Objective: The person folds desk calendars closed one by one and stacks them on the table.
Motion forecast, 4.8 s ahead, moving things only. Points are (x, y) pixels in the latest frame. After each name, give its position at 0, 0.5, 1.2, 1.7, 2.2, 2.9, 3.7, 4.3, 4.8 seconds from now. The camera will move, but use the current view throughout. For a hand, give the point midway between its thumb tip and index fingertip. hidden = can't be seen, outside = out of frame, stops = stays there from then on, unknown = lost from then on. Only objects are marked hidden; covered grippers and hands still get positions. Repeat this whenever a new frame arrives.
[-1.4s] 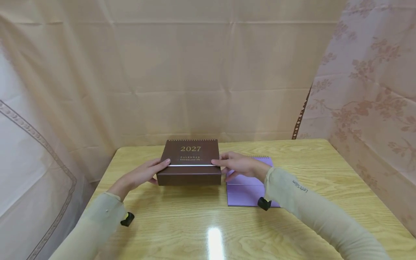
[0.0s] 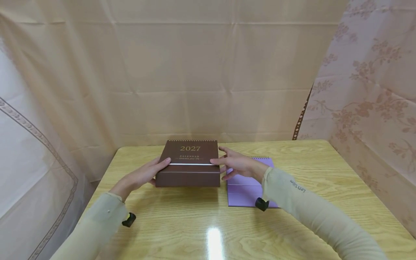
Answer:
brown 2027 desk calendar: (189, 161) (190, 163) (191, 165) (190, 168) (192, 171) (192, 174) (195, 177) stops
left hand: (171, 157) (169, 154) (168, 152) (168, 154) (170, 162) (171, 166) (176, 171) stops
right hand: (216, 154) (215, 155) (214, 155) (213, 157) (216, 162) (217, 164) (219, 168) stops

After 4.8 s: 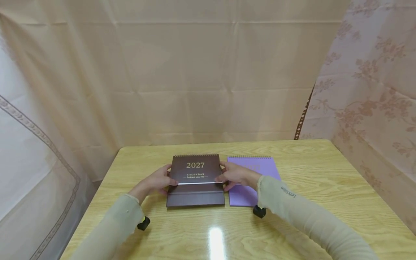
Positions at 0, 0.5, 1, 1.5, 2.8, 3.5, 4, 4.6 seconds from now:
left hand: (177, 175) (177, 176) (178, 178) (177, 177) (183, 188) stops
right hand: (218, 171) (217, 172) (216, 172) (215, 173) (213, 190) stops

